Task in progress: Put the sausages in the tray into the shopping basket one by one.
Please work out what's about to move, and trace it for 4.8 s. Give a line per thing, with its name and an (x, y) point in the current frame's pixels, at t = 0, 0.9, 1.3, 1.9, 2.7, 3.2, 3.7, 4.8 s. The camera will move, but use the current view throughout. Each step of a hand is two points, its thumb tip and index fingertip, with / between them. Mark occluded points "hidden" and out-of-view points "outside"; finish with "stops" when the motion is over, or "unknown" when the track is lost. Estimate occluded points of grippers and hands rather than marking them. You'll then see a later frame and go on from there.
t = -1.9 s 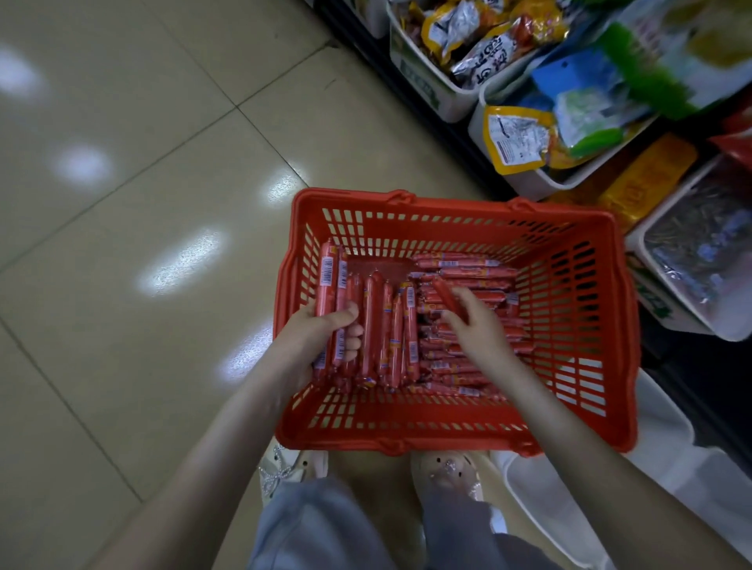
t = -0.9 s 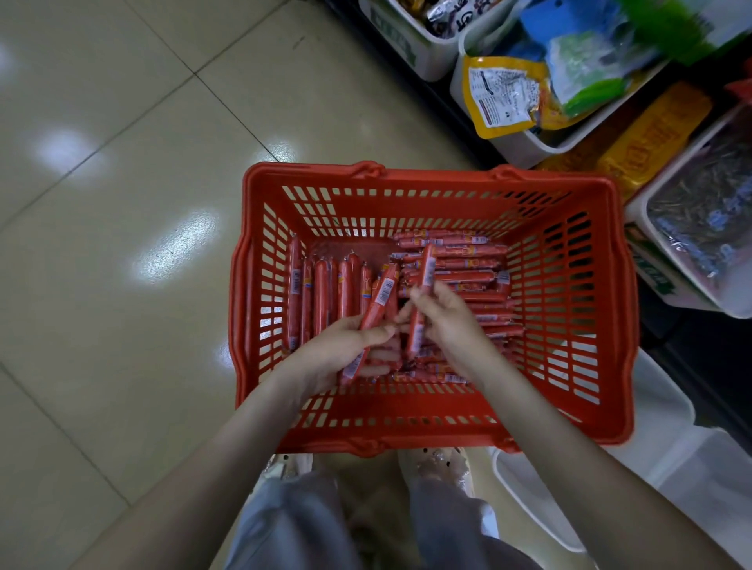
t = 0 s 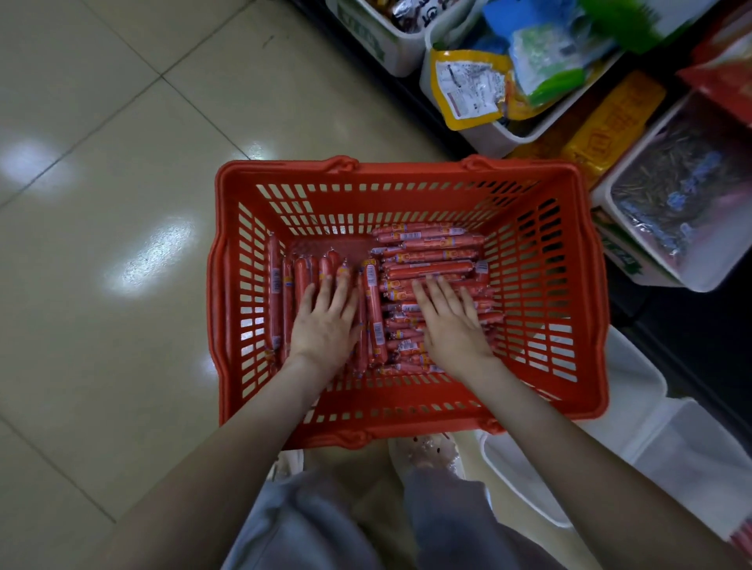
bunch of four red sausages: hidden hidden hidden outside (656, 541) outside outside hidden
right hand: (427, 323)/(421, 273) outside unknown

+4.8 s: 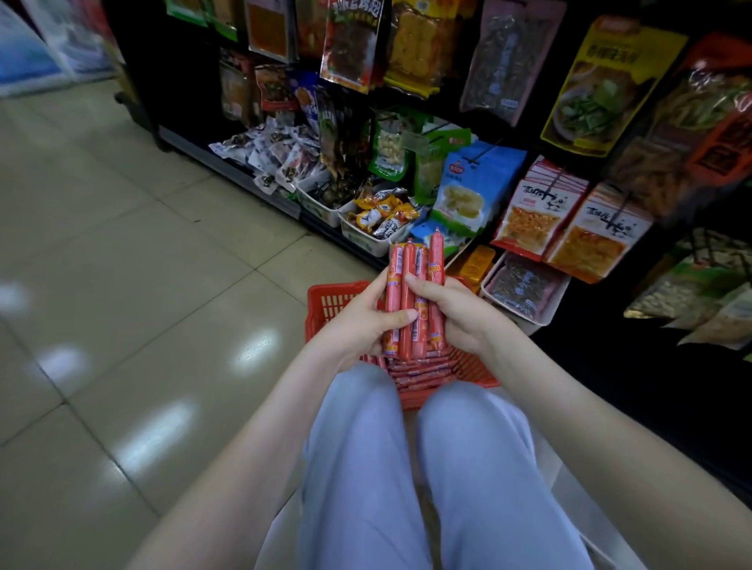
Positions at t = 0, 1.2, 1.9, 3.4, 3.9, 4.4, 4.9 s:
bunch of four red sausages: (415, 297) (415, 363) (415, 363) hidden hidden hidden hidden
red wrapped sausage: outside outside outside outside outside (686, 511) (652, 496)
pair of red sausages: (674, 547) (674, 547) (674, 547) (674, 547) (674, 547) (674, 547) outside
left hand: (419, 314)/(415, 264) (410, 363)/(403, 352) (415, 366)/(405, 341) (690, 480)/(696, 459) (656, 538)/(664, 516) (697, 513)/(687, 516) (657, 495)/(663, 504)
right hand: (405, 280)/(393, 286) (425, 367)/(413, 362) (416, 375)/(411, 337) outside outside (686, 539)/(681, 530) outside/(661, 568)

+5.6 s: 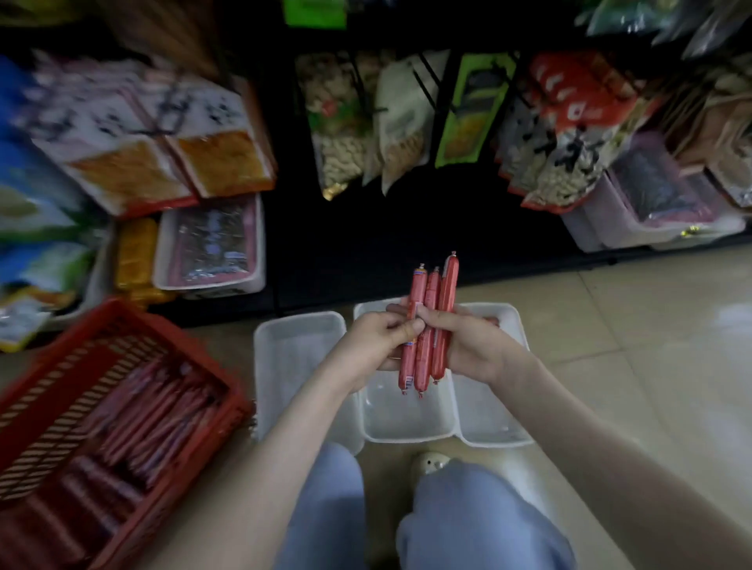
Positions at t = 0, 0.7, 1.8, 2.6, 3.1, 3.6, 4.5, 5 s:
red wrapped sausage: (412, 328) (7, 496) hidden hidden hidden hidden hidden hidden
pair of red sausages: (437, 323) (63, 463) (158, 423) hidden hidden hidden hidden hidden
pair of red sausages: (478, 346) (478, 346) (478, 346) (478, 346) (480, 371) (464, 350) (414, 346) (410, 314)
bunch of three red sausages: (473, 327) (473, 327) (473, 327) (473, 327) (473, 327) (473, 327) (476, 363) (453, 322)
left hand: (424, 322)/(428, 331) (64, 525)/(89, 494) (138, 426)/(119, 417) (326, 325)/(308, 307) (429, 372)/(436, 347) (468, 358)/(464, 342) (421, 354)/(418, 341) (426, 326)/(428, 304)
right hand: (415, 308)/(395, 302) outside (174, 443)/(138, 393) (411, 329)/(404, 306) (478, 378)/(474, 362) (455, 332)/(450, 337) (468, 361)/(474, 359) (444, 294)/(435, 295)

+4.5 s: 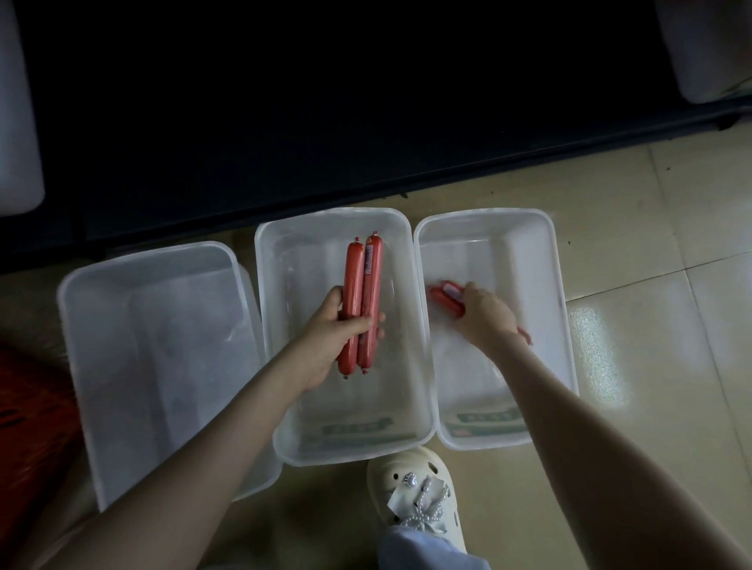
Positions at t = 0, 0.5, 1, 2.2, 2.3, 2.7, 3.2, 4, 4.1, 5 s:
pair of red sausages: (361, 306) (147, 516) hidden hidden hidden outside outside outside outside hidden
bunch of three red sausages: (470, 309) (443, 474) hidden outside outside outside hidden hidden hidden hidden
left hand: (374, 319)/(371, 291) (330, 431)/(337, 337) unknown
right hand: (456, 304)/(467, 298) (391, 380)/(354, 331) unknown

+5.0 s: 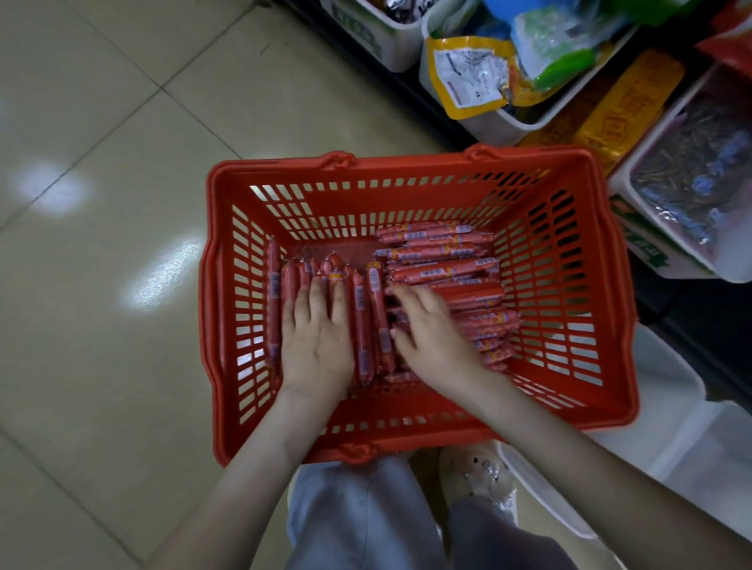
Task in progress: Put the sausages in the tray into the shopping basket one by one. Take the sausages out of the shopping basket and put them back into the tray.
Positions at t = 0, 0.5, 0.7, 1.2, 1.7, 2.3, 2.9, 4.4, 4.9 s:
bunch of four red sausages: hidden hidden (466, 332) (469, 334) (727, 421) (592, 428) (547, 433) (543, 421) (532, 458)
left hand: (346, 333)/(336, 291) (484, 359)/(487, 302) (466, 353)/(483, 282) (475, 351)/(455, 318) (733, 447)/outside (581, 433)/(566, 434) (558, 421)/(555, 398) (526, 426)/(519, 393) (627, 511)/(640, 498)
right hand: (402, 325)/(402, 279) (613, 405)/(623, 360) (582, 382)/(594, 327) (538, 351)/(548, 296) (728, 401)/(703, 387) (585, 423)/(589, 410) (524, 451)/(535, 410) (528, 461)/(540, 403) (595, 439)/(610, 389)

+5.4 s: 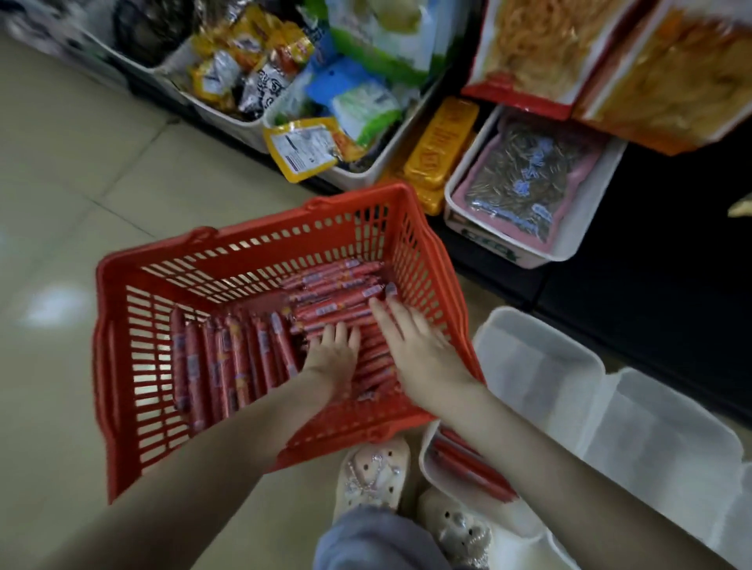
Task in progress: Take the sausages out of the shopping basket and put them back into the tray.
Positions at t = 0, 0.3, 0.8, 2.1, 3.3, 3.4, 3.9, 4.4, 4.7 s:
handful of red sausages: (362, 358) (369, 369) (424, 336) (505, 421) hidden hidden (493, 424) stops
handful of red sausages: hidden hidden hidden (365, 362) (355, 350) (357, 351) (387, 346) (566, 407) (543, 456)
left hand: (351, 380)/(349, 320) (364, 385)/(357, 358) (401, 342)/(406, 316) (484, 434)/(494, 402) (366, 376)/(354, 342) (364, 369)/(356, 340) (376, 372)/(369, 328) (571, 416)/(566, 417) (517, 491)/(533, 458)
right hand: (401, 353)/(378, 293) (396, 370)/(368, 325) (461, 336)/(450, 322) (508, 426)/(512, 384) (377, 358)/(355, 325) (380, 359)/(359, 327) (426, 328)/(407, 297) (603, 445)/(620, 412) (550, 494)/(570, 463)

